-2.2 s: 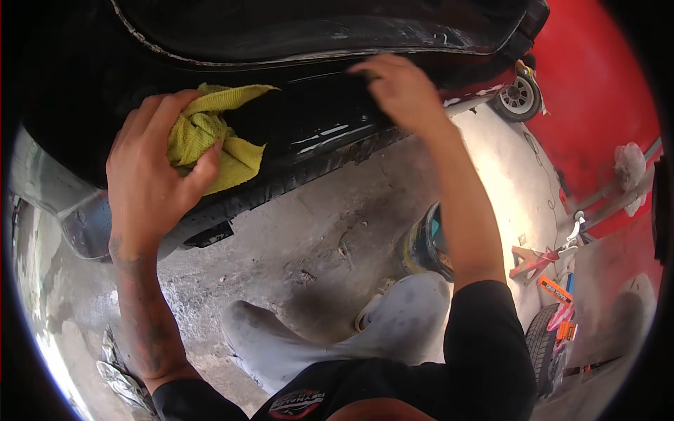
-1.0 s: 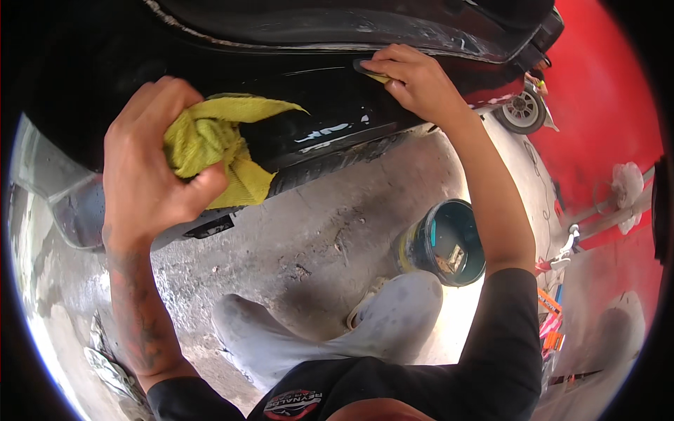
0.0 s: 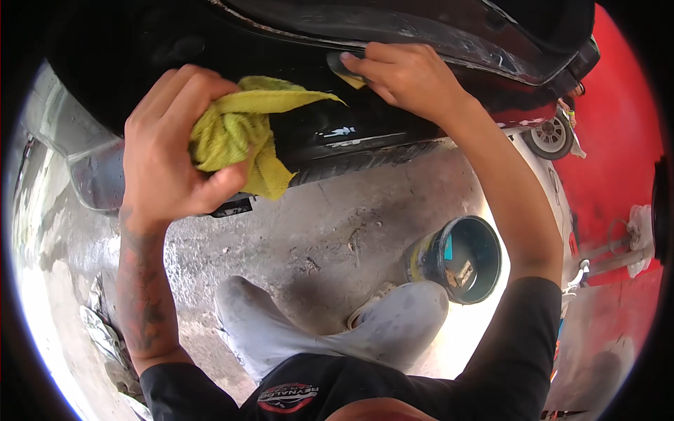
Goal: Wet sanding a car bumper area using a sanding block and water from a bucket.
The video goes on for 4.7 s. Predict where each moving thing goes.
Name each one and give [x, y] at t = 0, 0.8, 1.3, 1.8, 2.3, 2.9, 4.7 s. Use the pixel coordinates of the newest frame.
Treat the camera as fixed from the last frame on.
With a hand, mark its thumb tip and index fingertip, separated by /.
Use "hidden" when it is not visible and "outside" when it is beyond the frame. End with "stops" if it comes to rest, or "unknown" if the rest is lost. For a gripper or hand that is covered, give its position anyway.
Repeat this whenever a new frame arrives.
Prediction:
yellow microfiber cloth: [240, 135] [241, 116] [217, 87] [210, 82] [300, 109] stops
yellow sanding block wrapped in dark sandpaper: [347, 69] [397, 59] [398, 210] [366, 215] [357, 218] [349, 222] [270, 262]
left hand: [243, 148]/[223, 91] [237, 126]/[240, 67] [217, 87]/[206, 48] [217, 77]/[205, 26] [447, 305]/[471, 278] [475, 376]/[528, 364] [273, 269]/[260, 274]
right hand: [367, 72]/[347, 59] [407, 70]/[402, 54] [394, 213]/[396, 204] [378, 228]/[373, 215] [354, 232]/[347, 219] [364, 231]/[353, 221] [437, 211]/[421, 190]

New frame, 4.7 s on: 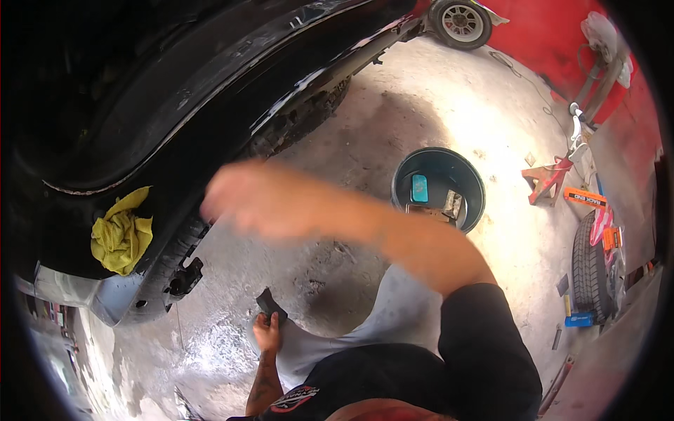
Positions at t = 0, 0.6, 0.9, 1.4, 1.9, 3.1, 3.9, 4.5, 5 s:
yellow sanding block wrapped in dark sandpaper: [271, 306] [264, 313] [264, 313] [260, 316] [260, 316] [351, 65] [242, 92] [184, 148] [432, 149]
left hand: [276, 310]/[271, 320] [269, 316]/[265, 324] [271, 316]/[265, 321] [266, 320]/[265, 328] [266, 320]/[266, 325] [140, 221]/[118, 195] [127, 250]/[101, 221] stops
right hand: [224, 220]/[215, 213] [452, 78]/[446, 78] [344, 349]/[329, 323] [310, 136]/[310, 123] [327, 74]/[326, 67] [345, 76]/[343, 55] [252, 93]/[244, 89] [199, 146]/[190, 144] [432, 148]/[434, 146]

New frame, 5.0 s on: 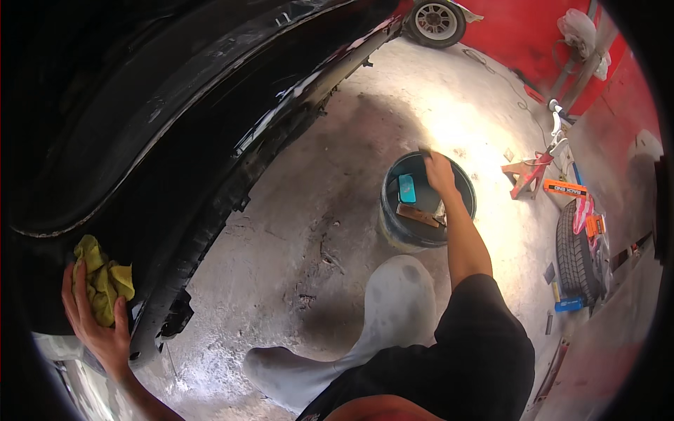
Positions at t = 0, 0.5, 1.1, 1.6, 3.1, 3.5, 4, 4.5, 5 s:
yellow sanding block wrapped in dark sandpaper: [425, 154] [422, 231] [406, 107] [253, 77] [267, 70] [287, 67] [178, 147] [170, 160] [174, 148]
right hand: [427, 154]/[427, 151] [423, 233]/[425, 229] [403, 106]/[406, 91] [280, 71]/[248, 68] [287, 68]/[250, 66] [312, 63]/[279, 58] [208, 121]/[174, 136] [184, 144]/[158, 164] [188, 136]/[154, 156]

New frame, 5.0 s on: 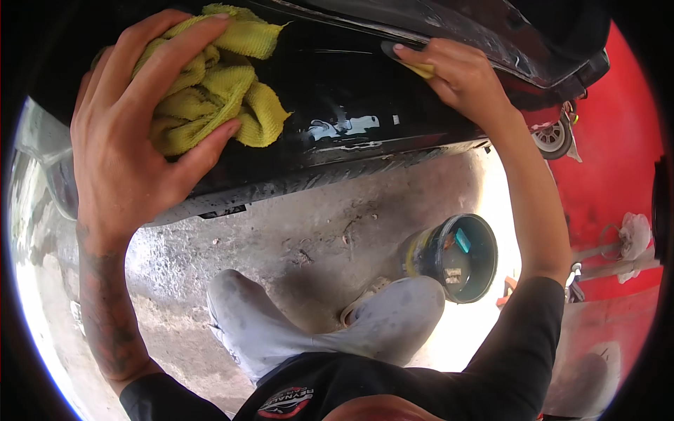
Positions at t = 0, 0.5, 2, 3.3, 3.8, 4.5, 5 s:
yellow microfiber cloth: [213, 86] [228, 74] [170, 151] [171, 159] [180, 155] stops
yellow sanding block wrapped in dark sandpaper: [409, 60] [420, 58] outside [309, 17] [279, 9] [252, 15] [231, 20]
left hand: [199, 118]/[213, 26] [213, 94]/[232, 34] [190, 184]/[178, 140] [182, 186]/[162, 137] [191, 184]/[171, 129] [188, 177]/[172, 127] [184, 179]/[168, 130]
right hand: [422, 66]/[394, 44] [429, 70]/[415, 49] outside [290, 20]/[311, 2] [263, 20]/[268, 2] outside [218, 16]/[233, 2]

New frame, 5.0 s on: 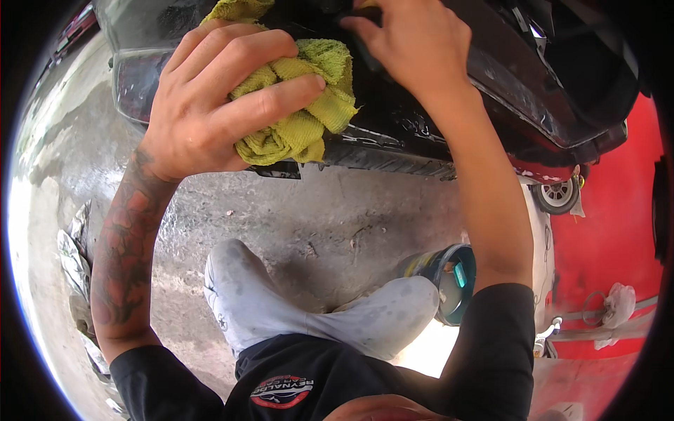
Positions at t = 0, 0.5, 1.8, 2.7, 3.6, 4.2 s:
yellow microfiber cloth: [295, 100] [293, 98] [285, 100] [280, 99] [298, 99] [286, 118]
yellow sanding block wrapped in dark sandpaper: [364, 21] hidden [455, 74] [440, 65] [404, 14] hidden
left hand: [280, 125]/[310, 77] [285, 122]/[312, 75] [274, 120]/[308, 73] [266, 117]/[301, 70] [284, 126]/[317, 72] [273, 149]/[307, 111]
right hand: [357, 13]/[369, 8] [346, 10]/[367, 3] [438, 76]/[453, 64] [428, 69]/[445, 63] [374, 7]/[396, 2] outside

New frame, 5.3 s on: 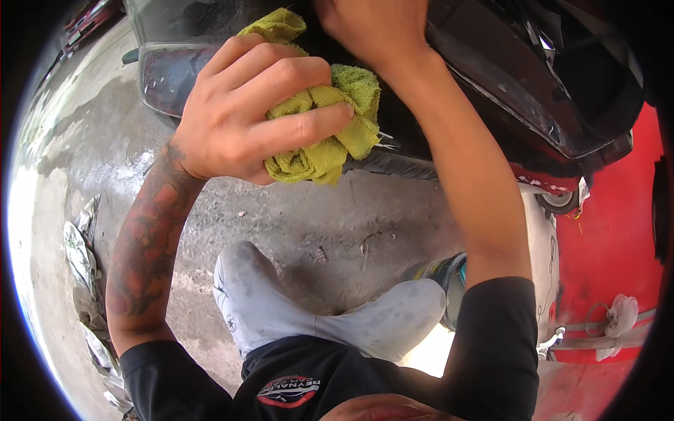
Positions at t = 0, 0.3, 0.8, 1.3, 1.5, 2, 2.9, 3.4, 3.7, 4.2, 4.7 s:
yellow microfiber cloth: [321, 118] [320, 120] [303, 119] [405, 69] [497, 121] [541, 174] [426, 93] [429, 97] [430, 98] stops
yellow sanding block wrapped in dark sandpaper: hidden hidden hidden [466, 297] [436, 290] [424, 281] [446, 304] [552, 177] [527, 132] [537, 145] [530, 138]
left hand: [311, 145]/[347, 108] [312, 145]/[346, 106] [305, 144]/[330, 97] [393, 67]/[417, 48] [488, 123]/[503, 101] [535, 182]/[545, 158] [418, 109]/[437, 66] [419, 106]/[442, 65] [421, 107]/[442, 66] [420, 113]/[440, 67] [422, 111]/[447, 70]
right hand: outside outside [539, 145]/[551, 146] [468, 299]/[471, 291] [442, 293]/[443, 286] [419, 278]/[421, 274] [447, 301]/[450, 300] [546, 187]/[557, 173] [526, 146]/[530, 128] [538, 157]/[542, 139] [534, 149]/[535, 132]

